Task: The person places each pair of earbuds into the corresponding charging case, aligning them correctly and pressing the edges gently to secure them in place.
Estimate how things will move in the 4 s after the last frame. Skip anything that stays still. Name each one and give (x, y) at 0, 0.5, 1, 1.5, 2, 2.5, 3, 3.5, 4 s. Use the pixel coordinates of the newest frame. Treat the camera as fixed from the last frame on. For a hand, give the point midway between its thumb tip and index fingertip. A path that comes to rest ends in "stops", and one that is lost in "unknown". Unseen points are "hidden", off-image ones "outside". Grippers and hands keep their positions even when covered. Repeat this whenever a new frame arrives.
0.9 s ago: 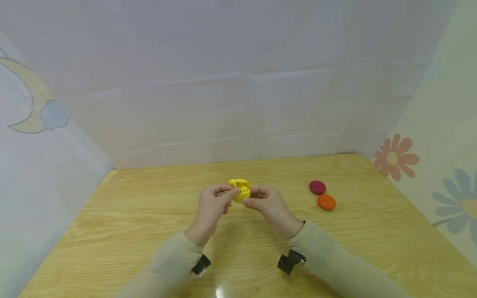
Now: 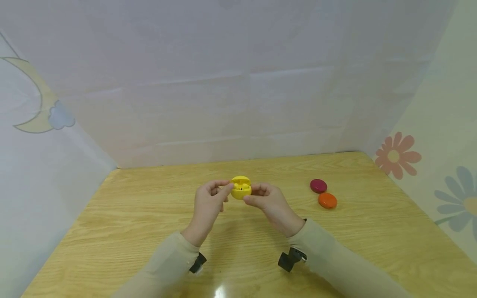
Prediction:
yellow earbud charging case: (241, 188) (241, 189) (242, 190) (244, 190) (254, 188) (266, 184) (278, 184) (287, 183) (296, 178)
left hand: (237, 184) (236, 184) (239, 185) (240, 187) (251, 189) (264, 184) (276, 185) (286, 183) (296, 179)
right hand: (249, 195) (249, 195) (250, 195) (251, 195) (264, 187) (277, 182) (289, 183) (298, 184) (308, 178)

